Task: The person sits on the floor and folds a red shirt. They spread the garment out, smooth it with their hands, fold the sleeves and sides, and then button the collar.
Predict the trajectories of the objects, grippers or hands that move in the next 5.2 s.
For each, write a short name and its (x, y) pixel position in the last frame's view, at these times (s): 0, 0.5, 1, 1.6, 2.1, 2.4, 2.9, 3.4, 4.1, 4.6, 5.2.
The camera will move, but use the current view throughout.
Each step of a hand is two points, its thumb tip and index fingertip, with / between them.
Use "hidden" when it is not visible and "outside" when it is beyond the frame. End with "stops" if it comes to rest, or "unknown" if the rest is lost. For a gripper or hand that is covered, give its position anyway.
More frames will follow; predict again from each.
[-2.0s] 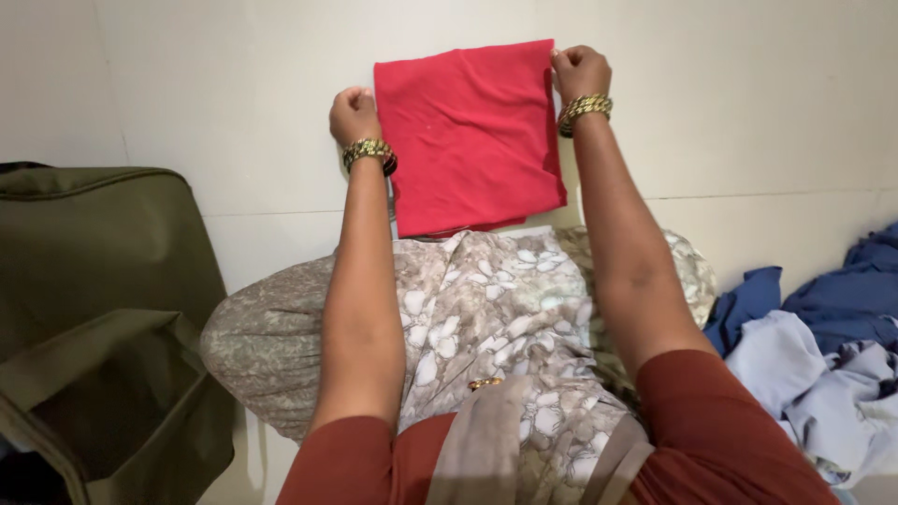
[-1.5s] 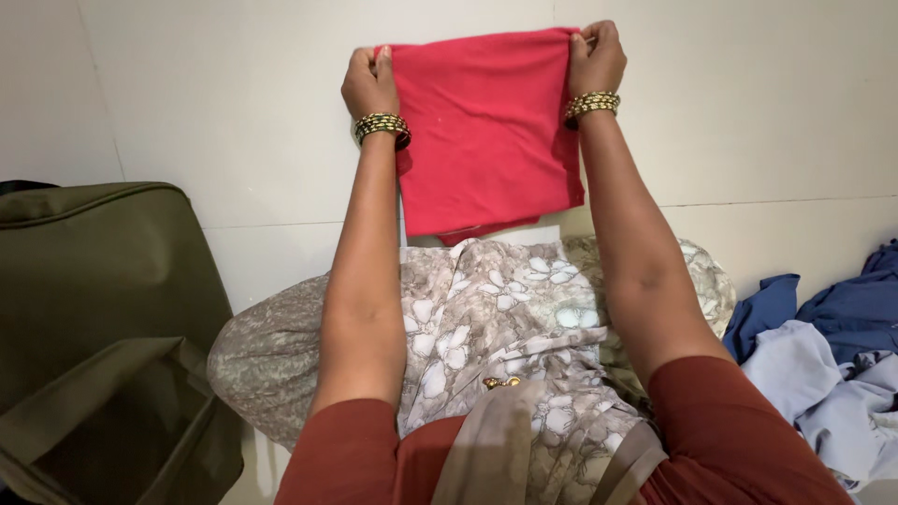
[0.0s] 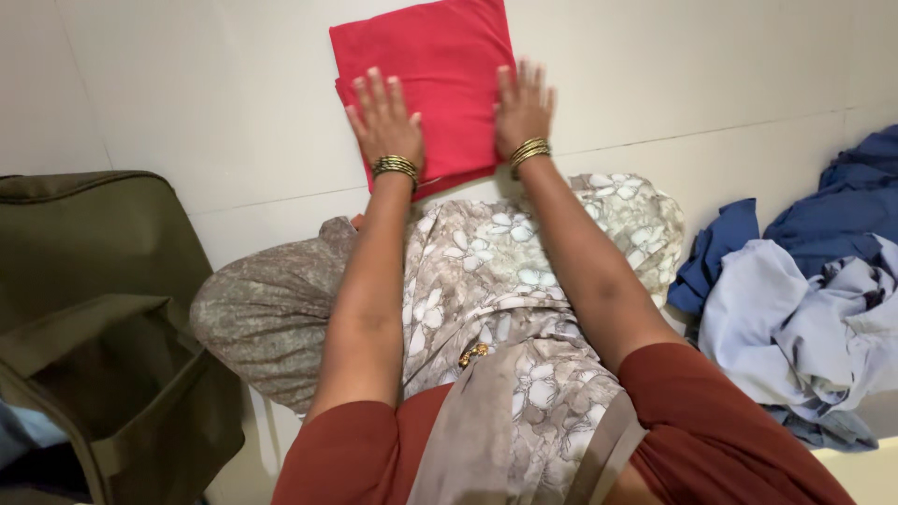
red polo shirt: (432, 91) (432, 94) (421, 96) (421, 99) (399, 91) (406, 85) (416, 92) (422, 93) (428, 101) (431, 100) (422, 105)
left hand: (424, 117)/(397, 77) (469, 155)/(463, 122) (506, 148)/(506, 145) (503, 156)/(502, 156) (404, 147)/(385, 113) (408, 138)/(373, 110) (419, 126)/(406, 115) (412, 106)/(379, 75) (389, 75)/(354, 41) (398, 56)/(363, 16) (401, 136)/(361, 107)
right hand: (495, 101)/(502, 62) (548, 117)/(549, 113) (521, 123)/(519, 129) (506, 105)/(516, 106) (417, 163)/(405, 138) (435, 148)/(440, 113) (470, 119)/(462, 107) (444, 105)/(455, 69) (451, 62)/(466, 22) (449, 33)/outside (460, 130)/(475, 92)

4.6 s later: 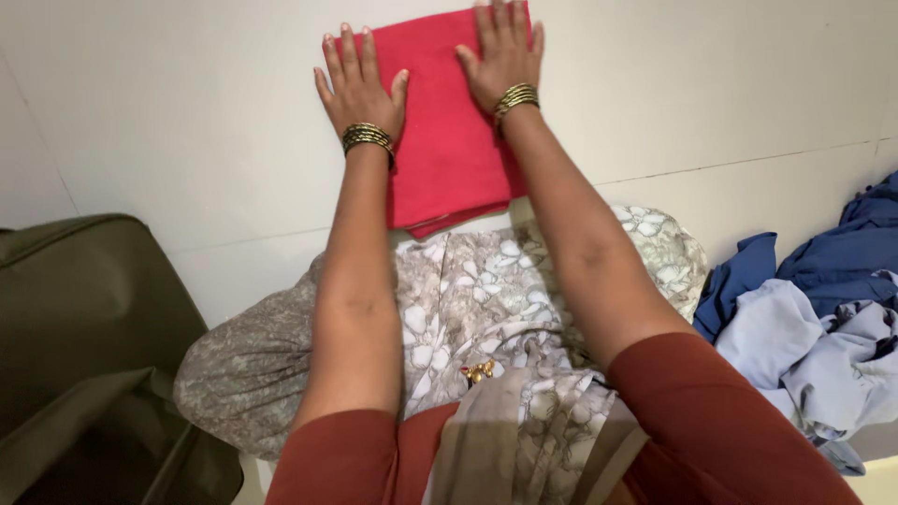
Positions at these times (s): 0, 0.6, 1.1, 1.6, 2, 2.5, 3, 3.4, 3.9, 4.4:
red polo shirt: (439, 119) (429, 124) (429, 127) (446, 121) (448, 126) (451, 125) (447, 118) (442, 125) (483, 164) (439, 133)
left hand: (404, 72)/(365, 29) (407, 158)/(364, 127) (389, 182)/(362, 179) (360, 125)/(346, 115) (356, 104)/(350, 111) (353, 90)/(353, 97) (386, 142)/(367, 159) (402, 161)/(385, 150) (379, 144)/(385, 118) (388, 135)/(386, 127)
right hand: (460, 46)/(481, 1) (470, 150)/(486, 109) (500, 159)/(512, 146) (526, 138)/(537, 140) (525, 136)/(535, 141) (528, 134)/(536, 141) (515, 142)/(532, 144) (498, 147)/(499, 135) (578, 134)/(562, 108) (511, 134)/(513, 114)

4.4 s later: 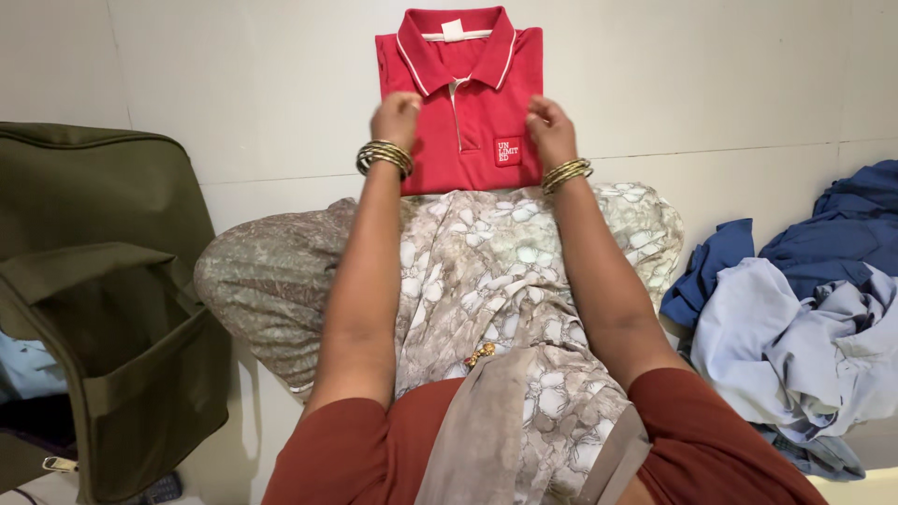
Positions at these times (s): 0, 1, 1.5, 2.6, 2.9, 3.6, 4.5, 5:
red polo shirt: (464, 107) (469, 101) (462, 106) (459, 107) (466, 111) (462, 88) (460, 90) (457, 99)
left hand: (418, 103)/(417, 97) (408, 132)/(400, 133) (390, 128)/(386, 138) (394, 114)/(372, 102) (396, 71)/(396, 59) (397, 39)/(384, 28) (479, 76)/(480, 35) (449, 121)/(440, 100)
right hand: (530, 113)/(533, 97) (548, 132)/(550, 127) (536, 143)/(544, 142) (528, 126)/(545, 116) (538, 84)/(544, 67) (539, 48)/(539, 37) (509, 41)/(525, 8) (478, 109)/(485, 80)

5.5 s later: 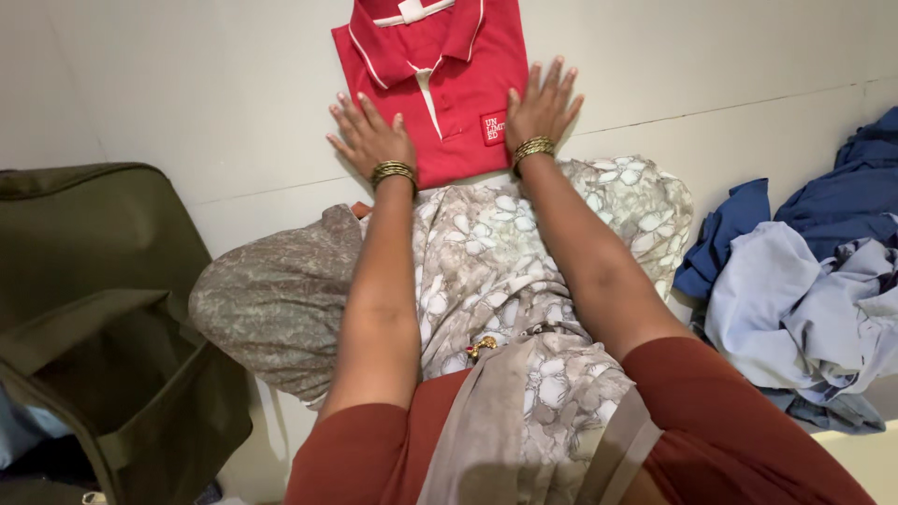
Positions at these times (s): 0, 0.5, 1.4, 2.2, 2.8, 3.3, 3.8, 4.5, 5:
left hand: (404, 116)/(368, 88) (407, 121)/(374, 91) (424, 63)/(421, 49) (438, 56)/(429, 52) (438, 53)/(429, 48) (442, 53)/(437, 49) (441, 50)/(441, 49) (442, 49)/(445, 47) (453, 57)/(455, 48)
right hand: (504, 90)/(526, 58) (468, 117)/(484, 81) (447, 89)/(436, 68) (454, 68)/(460, 71) (454, 63)/(458, 69) (454, 62)/(452, 64) (455, 65)/(457, 67) stops

